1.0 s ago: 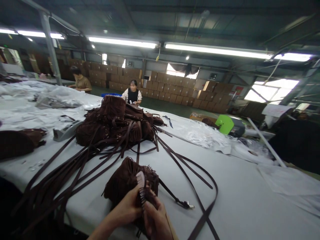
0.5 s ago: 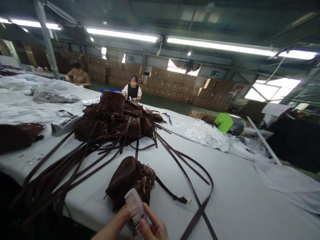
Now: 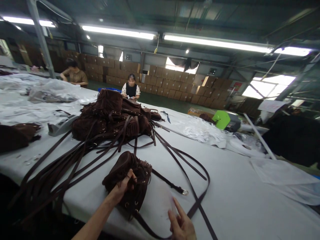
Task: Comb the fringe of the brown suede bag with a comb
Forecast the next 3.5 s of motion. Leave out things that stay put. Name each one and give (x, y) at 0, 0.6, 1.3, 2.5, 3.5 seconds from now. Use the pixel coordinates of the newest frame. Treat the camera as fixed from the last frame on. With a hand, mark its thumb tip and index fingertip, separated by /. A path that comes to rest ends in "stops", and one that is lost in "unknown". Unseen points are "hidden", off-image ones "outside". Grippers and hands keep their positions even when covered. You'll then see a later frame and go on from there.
pale lilac comb: (143, 198) (153, 193) (140, 180) (161, 202) (134, 187)
left hand: (132, 170)/(135, 181) (141, 194)/(135, 190) (148, 189)/(145, 197) (139, 175)/(136, 188) (142, 198)/(142, 202)

